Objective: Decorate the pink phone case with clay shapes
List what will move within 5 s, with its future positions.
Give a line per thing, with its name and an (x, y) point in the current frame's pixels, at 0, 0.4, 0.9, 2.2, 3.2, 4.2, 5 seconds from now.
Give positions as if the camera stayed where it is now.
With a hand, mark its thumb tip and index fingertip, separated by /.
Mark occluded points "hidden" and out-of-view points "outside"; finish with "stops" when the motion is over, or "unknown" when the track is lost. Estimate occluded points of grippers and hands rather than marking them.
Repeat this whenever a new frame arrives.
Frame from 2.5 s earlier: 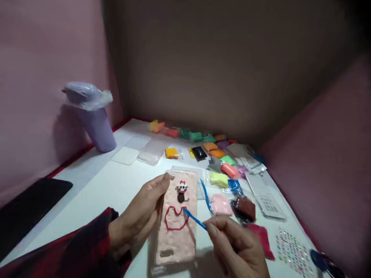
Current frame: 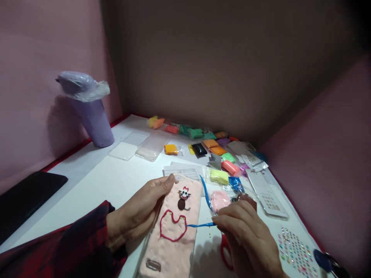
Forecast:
pink clay-covered phone case: (173, 228) (176, 234) (176, 238) stops
thin blue sculpting tool: (208, 225) (206, 226) (204, 228) (203, 228) (205, 229) stops
left hand: (180, 178)/(191, 184) (185, 185)/(189, 194) (183, 186)/(189, 200) (184, 186)/(194, 199) (184, 185)/(194, 199) (188, 189)/(194, 198) (184, 186)/(196, 199)
right hand: (228, 225)/(214, 223) (223, 223)/(211, 224) (222, 226)/(208, 230) (219, 225)/(206, 228) (222, 227)/(208, 231) (227, 233)/(208, 232) (225, 234)/(207, 231)

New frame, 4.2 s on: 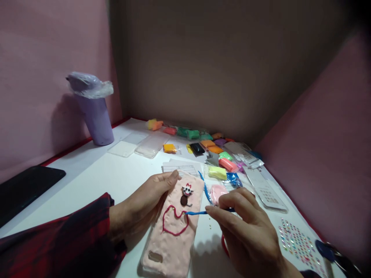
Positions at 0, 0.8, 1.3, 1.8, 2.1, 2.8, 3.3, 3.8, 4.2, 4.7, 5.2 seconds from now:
pink clay-covered phone case: (175, 222) (175, 223) (175, 221) (175, 221) (176, 220) (175, 220) (176, 211) stops
left hand: (187, 172)/(193, 184) (183, 173)/(195, 186) (182, 172)/(190, 184) (182, 171)/(196, 182) (182, 171)/(194, 182) (181, 171)/(186, 182) (175, 162)/(186, 166) (174, 164)/(184, 164) (175, 162)/(187, 162) (175, 162)/(187, 161) (177, 165)/(187, 163)
right hand: (226, 214)/(208, 212) (224, 216)/(206, 212) (220, 216)/(208, 215) (220, 216)/(208, 212) (221, 217)/(209, 213) (220, 219)/(210, 215) (218, 213)/(214, 215) (212, 221)/(207, 230) (211, 222)/(207, 235) (209, 222)/(206, 233) (209, 223)/(208, 237)

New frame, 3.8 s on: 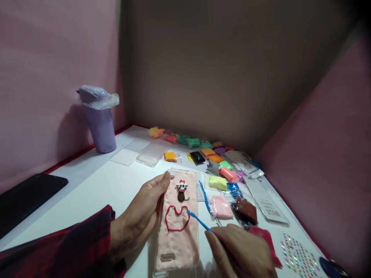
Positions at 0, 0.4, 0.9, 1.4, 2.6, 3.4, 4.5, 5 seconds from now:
right hand: (213, 235)/(209, 245) (212, 236)/(208, 250) (210, 236)/(207, 248) (210, 237)/(209, 252) (211, 237)/(213, 254) (212, 236)/(214, 256) (212, 231)/(218, 256) (211, 234)/(218, 258)

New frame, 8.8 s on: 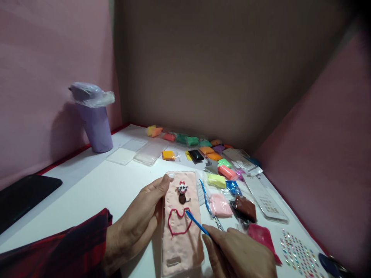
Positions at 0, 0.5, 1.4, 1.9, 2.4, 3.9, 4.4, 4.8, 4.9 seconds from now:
pink clay-covered phone case: (181, 222) (181, 223) (176, 219) (173, 213) (174, 210) (177, 221) stops
thin blue sculpting tool: hidden hidden (212, 198) (202, 210) stops
blue plastic clay knife: (205, 197) (205, 197) (205, 197) (205, 197) (205, 197) (212, 195) (216, 203) (253, 213) (250, 213)
left hand: (177, 177)/(187, 178) (176, 177)/(185, 180) (172, 177)/(179, 179) (165, 173)/(175, 171) (168, 170)/(175, 165) (175, 175)/(182, 176) (176, 176)/(183, 178) unknown

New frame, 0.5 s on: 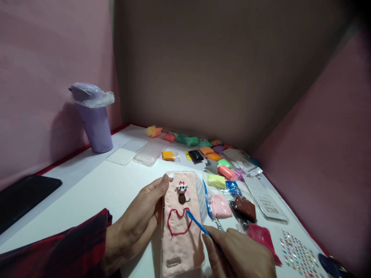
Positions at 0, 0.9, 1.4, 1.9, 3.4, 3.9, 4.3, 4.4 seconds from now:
pink clay-covered phone case: (181, 223) (176, 220) (173, 213) (174, 210) (177, 221) stops
thin blue sculpting tool: hidden (212, 198) (202, 210) stops
blue plastic clay knife: (206, 197) (206, 197) (206, 197) (206, 197) (212, 196) (216, 204) (253, 214) (250, 214)
left hand: (176, 177)/(185, 180) (172, 177)/(179, 180) (165, 173)/(175, 172) (168, 170)/(175, 165) (175, 175)/(182, 176) (176, 177)/(183, 178) unknown

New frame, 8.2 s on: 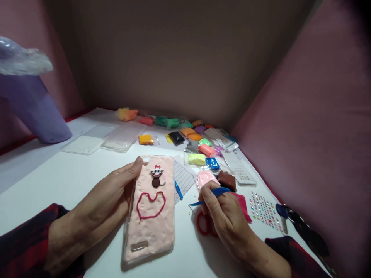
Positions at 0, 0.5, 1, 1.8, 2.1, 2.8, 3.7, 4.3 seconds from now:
pink clay-covered phone case: (151, 208) (151, 207) (152, 211) (146, 221) stops
blue plastic clay knife: (210, 197) (210, 196) (218, 195) (180, 204) stops
left hand: (152, 167)/(157, 158) (153, 166)/(159, 158) (154, 163)/(161, 161) (151, 166)/(159, 178) (153, 166)/(162, 177) (151, 165)/(161, 177) (151, 165)/(160, 176) (149, 165)/(158, 176)
right hand: (204, 186)/(206, 207) (205, 186)/(206, 207) (214, 186)/(207, 203) (171, 195)/(161, 217) (171, 196)/(160, 218) (168, 198)/(159, 219) stops

